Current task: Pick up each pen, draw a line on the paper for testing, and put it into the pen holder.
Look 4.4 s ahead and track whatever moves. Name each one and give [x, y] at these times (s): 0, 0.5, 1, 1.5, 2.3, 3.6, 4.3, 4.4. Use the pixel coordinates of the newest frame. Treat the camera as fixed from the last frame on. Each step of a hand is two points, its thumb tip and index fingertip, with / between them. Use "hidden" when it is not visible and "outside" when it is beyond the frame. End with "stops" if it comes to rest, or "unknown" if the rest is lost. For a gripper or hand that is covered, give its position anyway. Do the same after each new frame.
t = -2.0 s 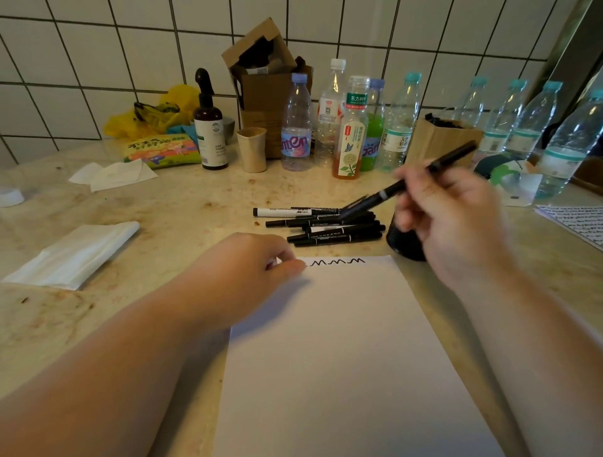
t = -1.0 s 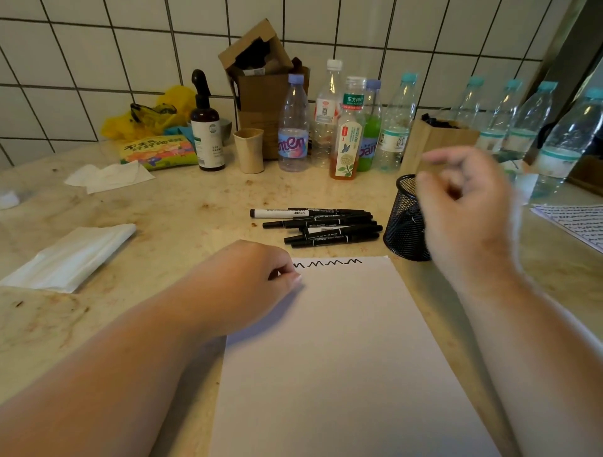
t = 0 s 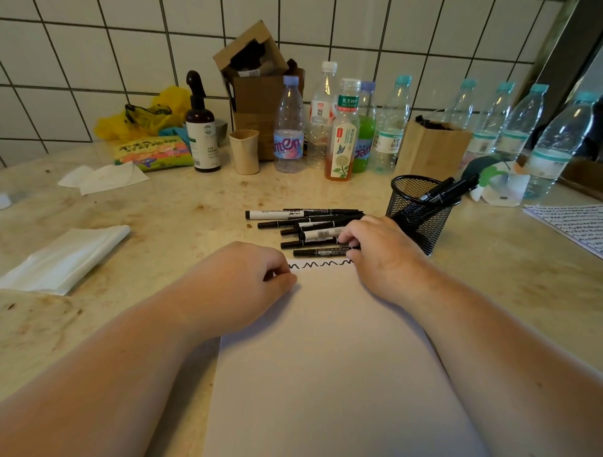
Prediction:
black marker pen: [332, 224] [350, 222] [365, 236] [417, 208] [408, 217] [411, 217] [404, 213] [391, 216]
black pen cap: hidden hidden hidden [280, 237] [283, 273] [282, 272] [285, 267] [286, 258]
left hand: [292, 269]/[282, 284] [302, 260]/[293, 270] [307, 257]/[310, 268] [279, 242]/[269, 269] [291, 271]/[278, 283] [289, 271]/[278, 284] [293, 265]/[286, 276] [292, 259]/[288, 268]
right hand: [349, 245]/[337, 236] [335, 230]/[331, 225] [337, 223]/[336, 241] [404, 203]/[399, 211] [376, 222]/[374, 239] [383, 222]/[384, 234] [368, 214]/[370, 226] [355, 211]/[358, 224]

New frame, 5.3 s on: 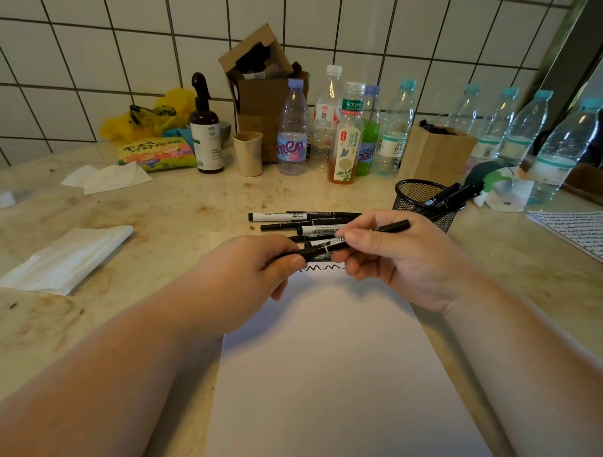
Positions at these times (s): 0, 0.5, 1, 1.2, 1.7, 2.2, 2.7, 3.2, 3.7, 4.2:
black marker pen: [347, 241] [353, 250] [432, 170] [452, 171] [446, 199] [446, 199] hidden hidden hidden hidden
black marker pen: [333, 256] [333, 256] [333, 256] [333, 256] [333, 256] [334, 256] [359, 230] [367, 246] [367, 210] [296, 244]
black pen cap: [301, 254] [311, 265] hidden hidden hidden hidden hidden hidden hidden hidden
black pen cap: hidden hidden hidden hidden hidden hidden hidden hidden [242, 212] [243, 229]
left hand: [297, 255]/[296, 272] [297, 264]/[294, 290] [284, 247]/[276, 265] [272, 247]/[266, 263] [244, 247]/[249, 260] [235, 256]/[244, 267] [290, 233]/[298, 240] [314, 260]/[313, 287] [241, 204]/[247, 232] [246, 223]/[241, 248]
right hand: [350, 237]/[338, 236] [346, 248]/[331, 245] [434, 163]/[415, 156] [455, 158]/[446, 154] [360, 214]/[355, 204] [346, 254]/[333, 244] [339, 232]/[343, 232] [335, 239]/[328, 252] [333, 206]/[327, 218] [274, 233]/[270, 252]

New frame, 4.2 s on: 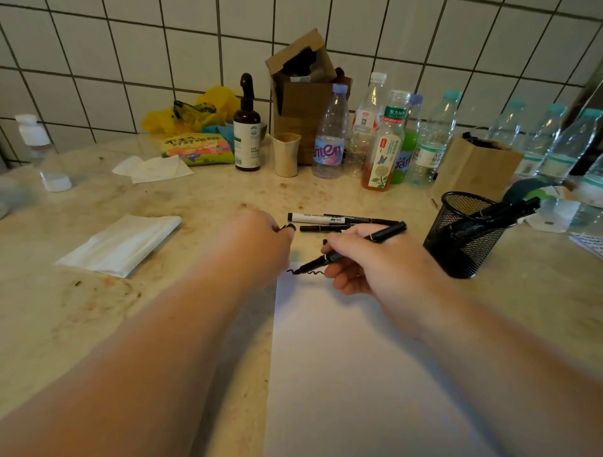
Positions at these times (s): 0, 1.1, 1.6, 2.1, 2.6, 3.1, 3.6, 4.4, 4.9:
black marker pen: [351, 248] [344, 262] [351, 261] [361, 263] [402, 230] [398, 231] [384, 236] [477, 197] [474, 202]
black pen cap: [288, 228] [292, 231] [292, 231] [292, 232] [311, 235] [319, 236] [333, 244] hidden hidden
left hand: [292, 223]/[285, 246] [294, 225]/[285, 251] [293, 225]/[285, 252] [294, 226]/[289, 250] [312, 235]/[320, 235] [319, 236]/[331, 240] [330, 242]/[333, 260] [322, 228]/[323, 237] [318, 228]/[320, 237]
right hand: [327, 235]/[321, 253] [327, 256]/[322, 266] [334, 255]/[327, 264] [346, 257]/[337, 267] [392, 210]/[385, 224] [384, 212]/[379, 225] [366, 218]/[372, 233] [458, 188]/[453, 182] [438, 184]/[443, 161]

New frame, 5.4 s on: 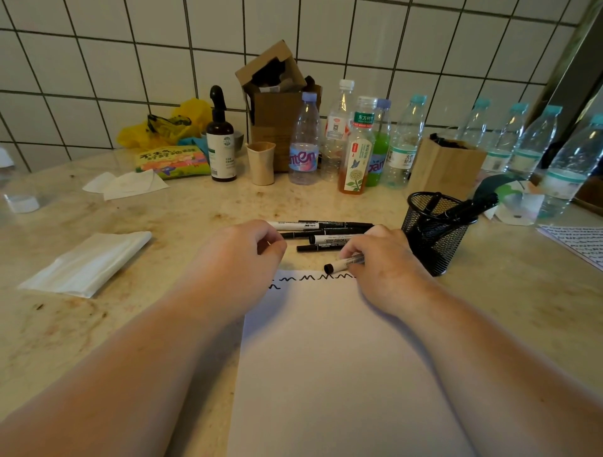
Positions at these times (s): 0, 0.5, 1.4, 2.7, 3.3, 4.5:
white whiteboard marker with black cap: [351, 263] [357, 259] [375, 246] [328, 268] [335, 266] [363, 229]
black whiteboard marker cap: hidden hidden [306, 270] [266, 242] hidden [280, 246]
left hand: [282, 237]/[284, 246] [282, 237]/[285, 244] [305, 257]/[285, 294] [272, 236]/[267, 263] [273, 235]/[270, 260] [275, 244]/[288, 249]
right hand: [350, 259]/[336, 256] [334, 249]/[330, 242] [362, 237]/[371, 251] [306, 264]/[301, 271] [318, 265]/[314, 272] [345, 215]/[347, 221]

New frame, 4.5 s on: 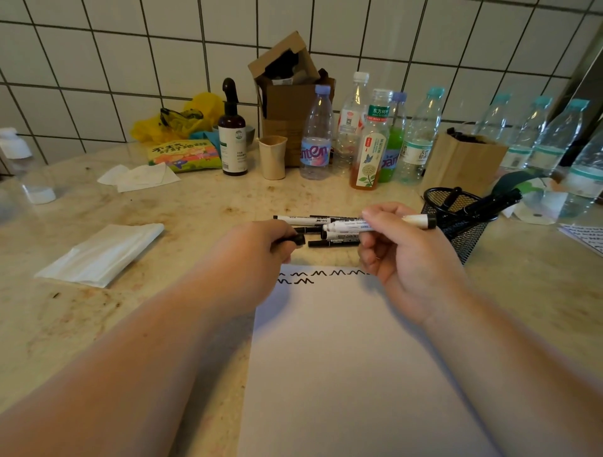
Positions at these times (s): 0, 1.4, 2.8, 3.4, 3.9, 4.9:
white whiteboard marker with black cap: [379, 224] [357, 232] hidden [444, 197] stops
black marker pen: [336, 243] [336, 243] [336, 243] [351, 242] [351, 248] [378, 238]
black whiteboard marker cap: [292, 240] [304, 242] hidden hidden hidden hidden
left hand: [287, 238]/[300, 244] [299, 235]/[303, 257] [303, 226]/[300, 239] [302, 229]/[301, 241] [303, 232]/[303, 245] [326, 250]/[322, 270]
right hand: [360, 209]/[362, 215] [351, 221]/[349, 232] [472, 160]/[454, 161] [365, 244]/[346, 232] [364, 250]/[350, 236] [345, 220]/[344, 242]

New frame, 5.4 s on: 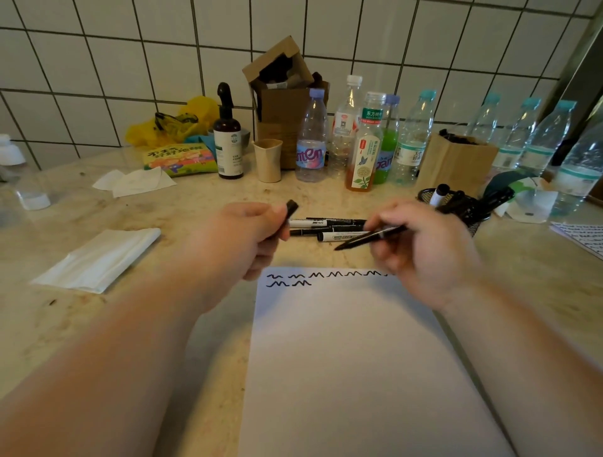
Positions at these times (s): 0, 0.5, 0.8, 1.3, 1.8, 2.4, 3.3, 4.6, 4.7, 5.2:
black marker pen: [382, 234] [365, 254] [363, 255] [364, 256] [371, 254] [381, 245] [358, 238] [472, 185] [465, 189] [465, 189]
black pen cap: [289, 209] [288, 243] [286, 243] [285, 243] [285, 243] [289, 246] [304, 249] hidden hidden hidden
left hand: [286, 209]/[285, 243] [290, 240]/[286, 263] [285, 241]/[281, 267] [285, 240]/[282, 265] [285, 238]/[282, 266] [290, 241]/[286, 264] [309, 248]/[310, 259] [298, 240]/[298, 252] [299, 240]/[299, 251] [297, 241]/[302, 250]
right hand: [380, 220]/[369, 229] [345, 254]/[337, 263] [342, 254]/[339, 264] [345, 255]/[341, 264] [352, 253]/[348, 262] [358, 244]/[355, 253] [345, 231]/[345, 239] [446, 170]/[442, 166] [440, 166]/[463, 136] [354, 249]/[352, 220]

